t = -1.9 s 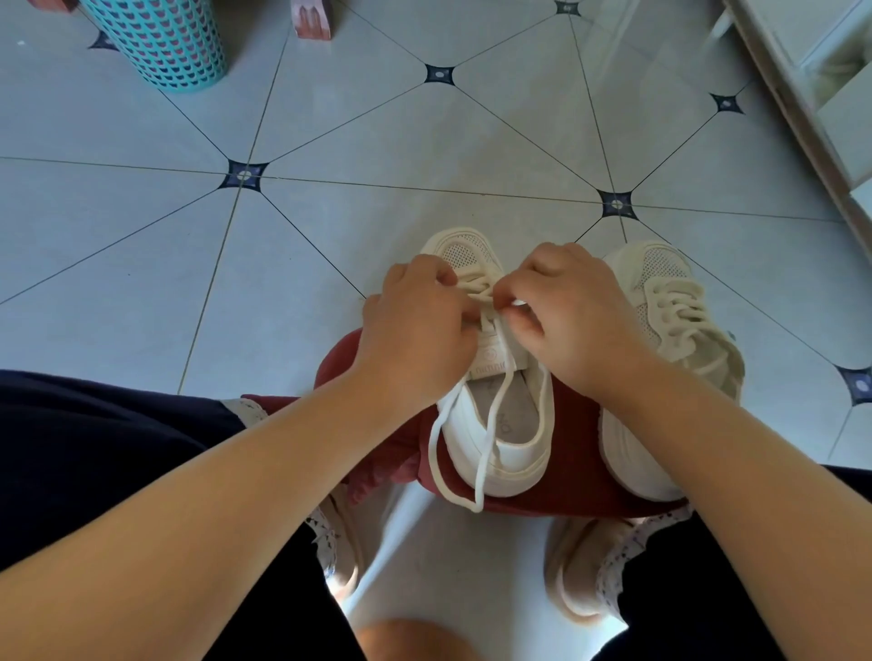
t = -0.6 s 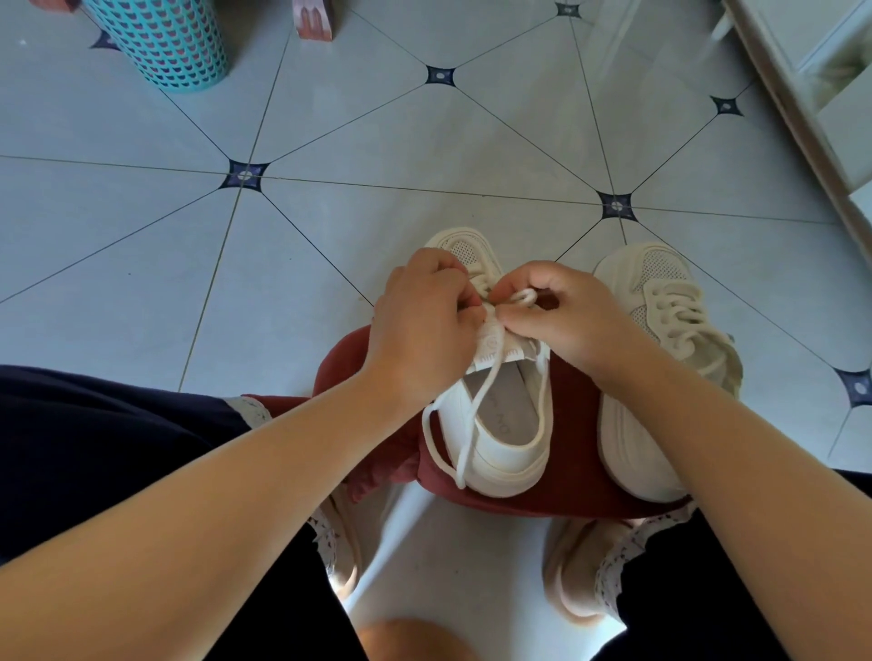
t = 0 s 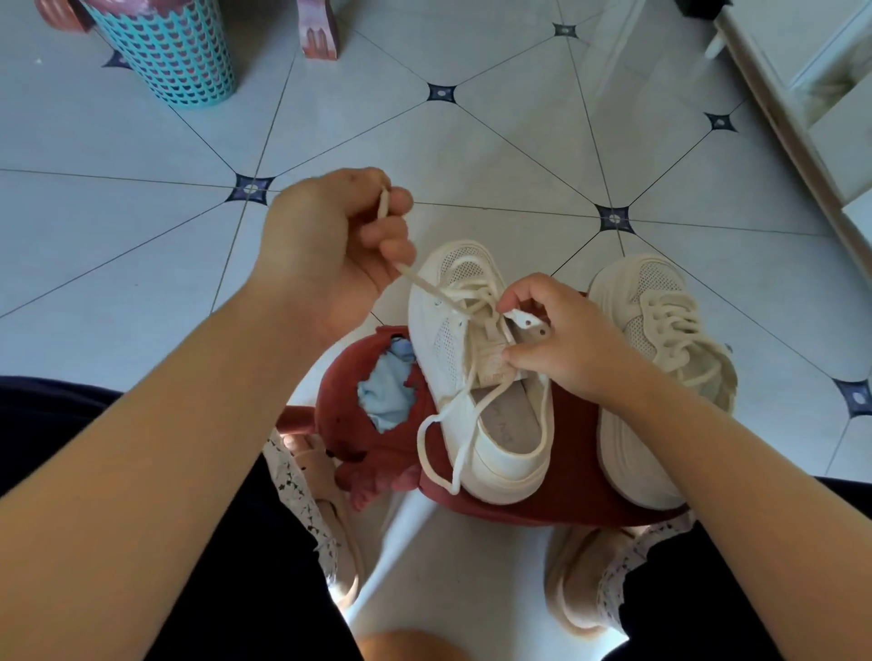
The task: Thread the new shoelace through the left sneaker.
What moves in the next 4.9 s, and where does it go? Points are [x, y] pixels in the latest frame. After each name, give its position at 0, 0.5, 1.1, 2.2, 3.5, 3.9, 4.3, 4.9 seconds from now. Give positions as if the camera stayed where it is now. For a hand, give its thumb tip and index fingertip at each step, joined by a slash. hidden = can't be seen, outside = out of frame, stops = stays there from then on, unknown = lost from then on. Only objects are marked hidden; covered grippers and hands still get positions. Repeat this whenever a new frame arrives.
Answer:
white shoelace: [461, 305] [447, 311] [439, 287] [526, 300] [498, 325] [503, 330] [498, 319] [500, 317]
left hand: [380, 198]/[387, 191] [411, 223]/[418, 233] [326, 185]/[328, 213] [470, 348]/[464, 350] [488, 301]/[499, 300] [500, 311]/[491, 322] [488, 297]/[476, 310] [499, 289]/[486, 296]
right hand: [498, 352]/[492, 308] [495, 330]/[494, 305] [511, 332]/[503, 300] [573, 216]/[559, 230] [504, 324]/[500, 303] [511, 337]/[493, 315] [508, 320]/[501, 292] [496, 297]/[506, 314]

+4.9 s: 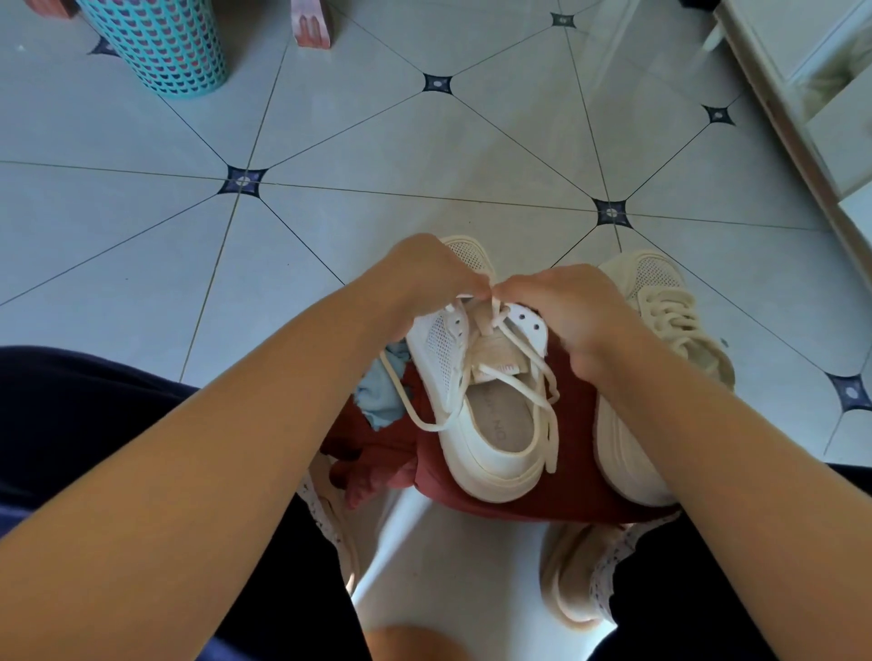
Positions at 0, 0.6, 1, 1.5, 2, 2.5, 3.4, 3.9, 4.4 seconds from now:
white shoelace: [496, 313] [493, 300] [475, 277] [477, 275] [464, 295] [444, 291] [446, 303] stops
left hand: [495, 285]/[482, 292] [498, 221]/[508, 268] [477, 174]/[481, 212] [480, 246]/[484, 254] [485, 314]/[479, 303] [459, 319]/[453, 294] [449, 315]/[447, 309] [441, 312]/[439, 308] [450, 310]/[452, 320]
right hand: [493, 293]/[503, 310] [475, 281]/[481, 304] [477, 293]/[458, 273] [489, 250]/[484, 232] [448, 275]/[453, 261] [447, 295]/[433, 295] [480, 327]/[473, 310] [458, 321]/[443, 299] [449, 325]/[434, 310]

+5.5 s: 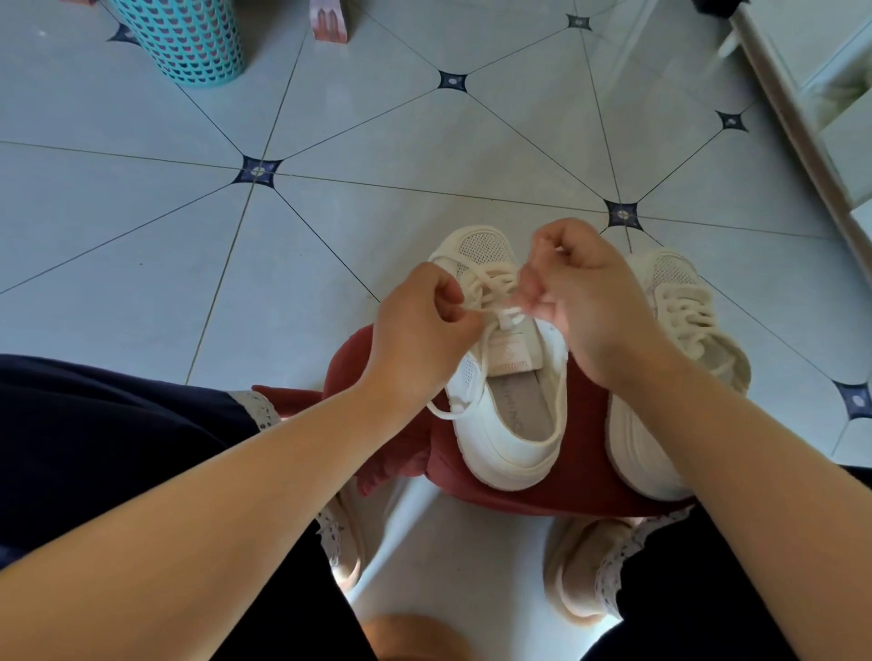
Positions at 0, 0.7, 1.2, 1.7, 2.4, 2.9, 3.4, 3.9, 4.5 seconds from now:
white shoelace: [488, 293] [506, 273] [488, 294] [485, 295] [485, 292] [488, 292] [488, 296] [487, 289] [492, 283]
left hand: [474, 313]/[462, 304] [495, 236]/[518, 236] [489, 290]/[484, 296] [474, 292]/[475, 297] [473, 295]/[469, 298] [490, 300]/[496, 304] [487, 302]/[500, 304] [499, 303]/[494, 298] [496, 299]/[500, 297]
right hand: [534, 249]/[537, 251] [521, 212]/[524, 210] [494, 368]/[498, 299] [498, 364]/[495, 293] [490, 309]/[497, 298] [501, 300]/[494, 297] [502, 308]/[517, 299] [501, 302]/[501, 296] [503, 296]/[506, 291]

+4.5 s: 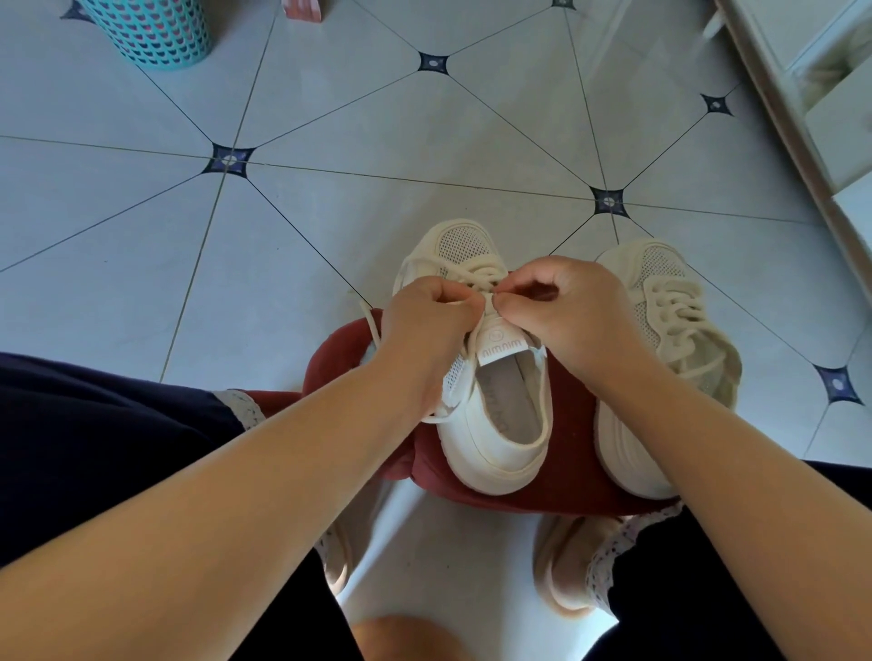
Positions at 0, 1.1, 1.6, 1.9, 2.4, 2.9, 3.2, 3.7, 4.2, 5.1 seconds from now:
white sneaker: [482, 356] [500, 361] [498, 357] [493, 356] [483, 364] [476, 363] [479, 365] [475, 364] [481, 368] [482, 368]
white shoelace: [474, 281] [515, 299] [510, 291] [491, 281] [495, 283] [495, 290] [502, 289] [494, 294] [517, 294] [513, 297]
left hand: [479, 297]/[483, 295] [521, 324]/[506, 291] [487, 321]/[466, 271] [466, 296]/[452, 299] [469, 293]/[452, 294] [452, 297]/[434, 299] [461, 300]/[442, 299] [454, 297]/[441, 296] [505, 327]/[498, 316] [502, 311]/[497, 313]
right hand: [486, 294]/[489, 289] [539, 290]/[519, 284] [568, 260]/[552, 264] [517, 278]/[532, 283] [521, 278]/[514, 250] [602, 242]/[584, 241] [539, 283]/[524, 265] [540, 280]/[539, 279] [550, 311]/[527, 302] [508, 309]/[491, 293]

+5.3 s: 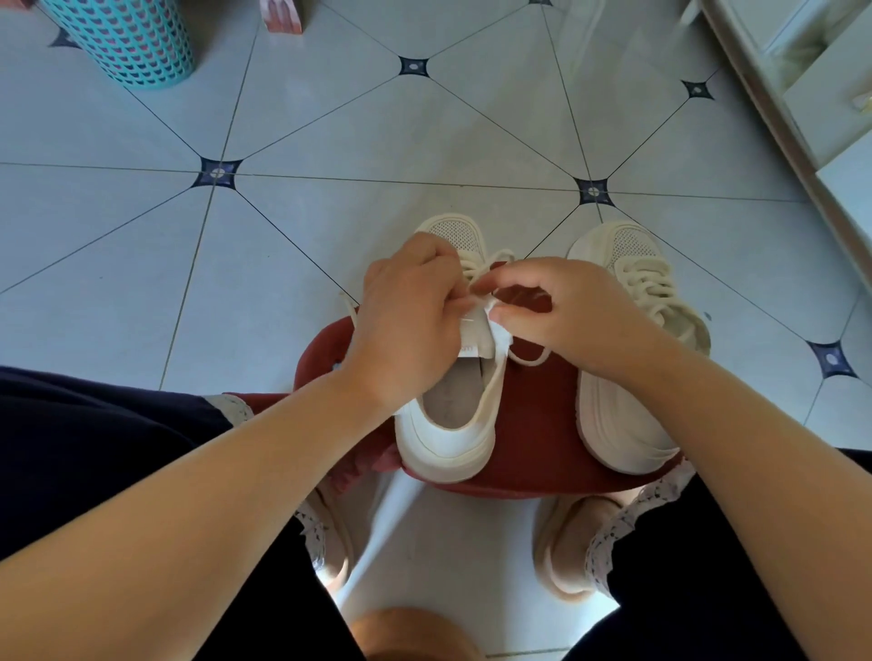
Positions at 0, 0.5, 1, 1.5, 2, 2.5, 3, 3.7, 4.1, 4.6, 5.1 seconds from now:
white shoelace: [482, 277] [441, 278] [468, 283] [445, 284] [416, 285] [432, 298] [437, 289] [432, 285] [410, 295] [403, 300] [413, 307]
left hand: [461, 299]/[455, 304] [343, 144]/[325, 137] [467, 252]/[480, 259] [431, 213]/[399, 239] [346, 232]/[371, 220] [406, 302]/[403, 310] [392, 280]/[401, 283] [403, 291]/[406, 294] [392, 290]/[394, 289] [382, 265]/[393, 277] [404, 298]/[401, 324]
right hand: [488, 307]/[465, 288] [496, 306]/[470, 287] [490, 302]/[483, 276] [495, 303]/[497, 269] [499, 307]/[457, 306] [462, 307]/[446, 285] [478, 304]/[463, 270] [448, 309]/[438, 295] [441, 340]/[438, 319] [470, 315]/[438, 294] [509, 317]/[478, 340]

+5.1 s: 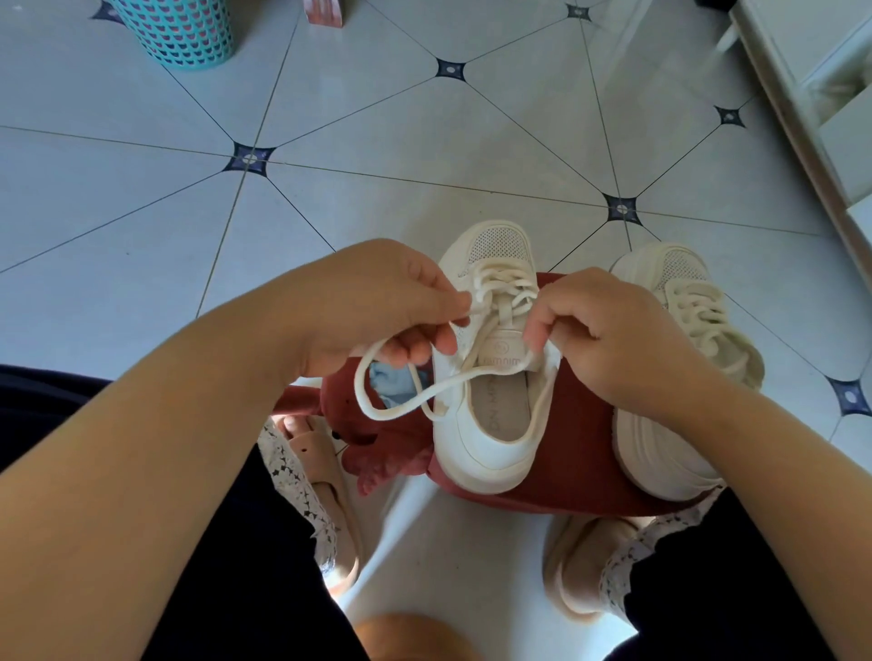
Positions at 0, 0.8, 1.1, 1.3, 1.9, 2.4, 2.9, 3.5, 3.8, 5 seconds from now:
white shoelace: [477, 313] [491, 314] [492, 299] [488, 292] [489, 275] [490, 282] [474, 274] [489, 286] [488, 287] [536, 310]
left hand: [468, 303]/[464, 330] [490, 375]/[442, 371] [455, 272]/[466, 274] [473, 258]/[493, 239] [483, 228]/[478, 203] [465, 270]/[457, 275] [491, 277]/[483, 282] [477, 304]/[465, 297] [486, 303]/[475, 296] [485, 313]/[468, 289]
right hand: [564, 330]/[533, 352] [570, 345]/[530, 374] [588, 342]/[561, 364] [560, 311]/[541, 318] [482, 252]/[481, 274] [499, 224]/[495, 225] [466, 297]/[480, 272] [486, 319]/[482, 305] [482, 315]/[480, 299] [692, 219]/[671, 228]

